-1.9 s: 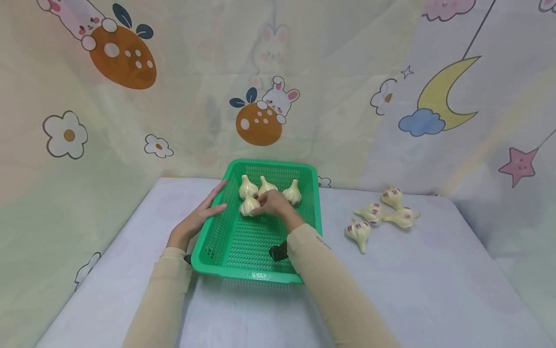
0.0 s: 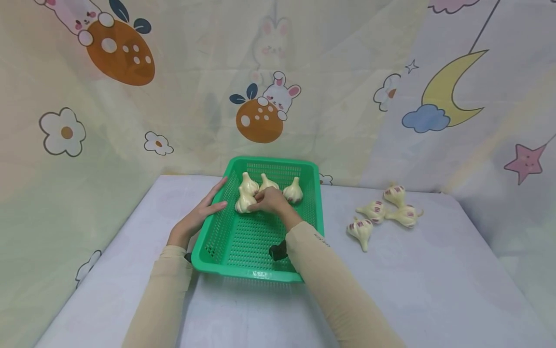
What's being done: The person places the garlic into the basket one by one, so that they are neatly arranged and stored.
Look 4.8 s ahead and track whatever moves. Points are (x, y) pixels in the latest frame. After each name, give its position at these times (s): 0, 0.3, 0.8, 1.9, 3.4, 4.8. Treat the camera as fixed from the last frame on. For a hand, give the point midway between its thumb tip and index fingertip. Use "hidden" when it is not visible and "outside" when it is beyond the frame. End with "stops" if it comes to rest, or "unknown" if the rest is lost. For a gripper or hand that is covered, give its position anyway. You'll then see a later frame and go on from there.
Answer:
right hand: (251, 206) (252, 208) (253, 208) (278, 177) (408, 207) (407, 214)

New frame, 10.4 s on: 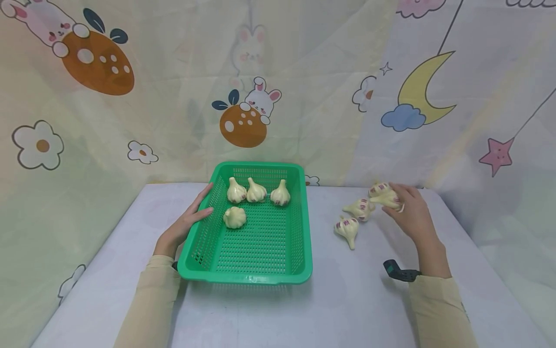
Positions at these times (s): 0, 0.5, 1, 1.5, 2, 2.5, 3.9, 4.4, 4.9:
white garlic bulb: (388, 198) (386, 196) (381, 195) (378, 195) (375, 195) (372, 196) (357, 196) (348, 198) (340, 199)
right hand: (392, 197) (389, 195) (385, 195) (380, 194) (375, 195) (373, 196) (361, 197) (354, 199) (347, 201)

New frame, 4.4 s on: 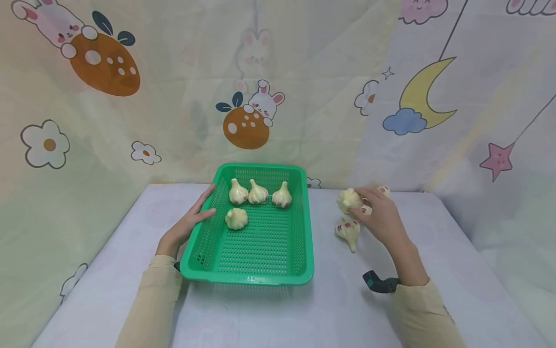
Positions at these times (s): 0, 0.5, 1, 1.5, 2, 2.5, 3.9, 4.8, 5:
white garlic bulb: (349, 200) (341, 201) (335, 202) (330, 203) (325, 206) (319, 209) (284, 212) (260, 199) (257, 201)
right hand: (356, 202) (349, 203) (343, 203) (337, 205) (331, 208) (326, 211) (290, 212) (266, 198) (263, 200)

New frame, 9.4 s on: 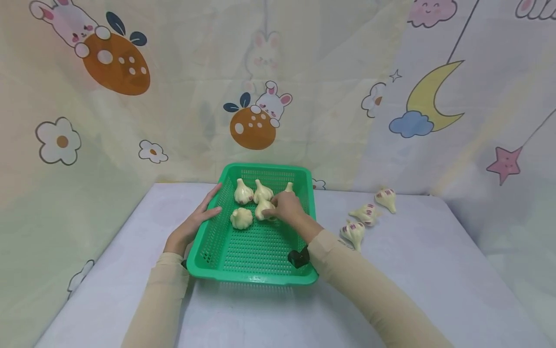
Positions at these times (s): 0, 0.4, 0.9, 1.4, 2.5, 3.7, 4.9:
right hand: (268, 214) (269, 214) (270, 196) (307, 194) (353, 234) (350, 231) (346, 230)

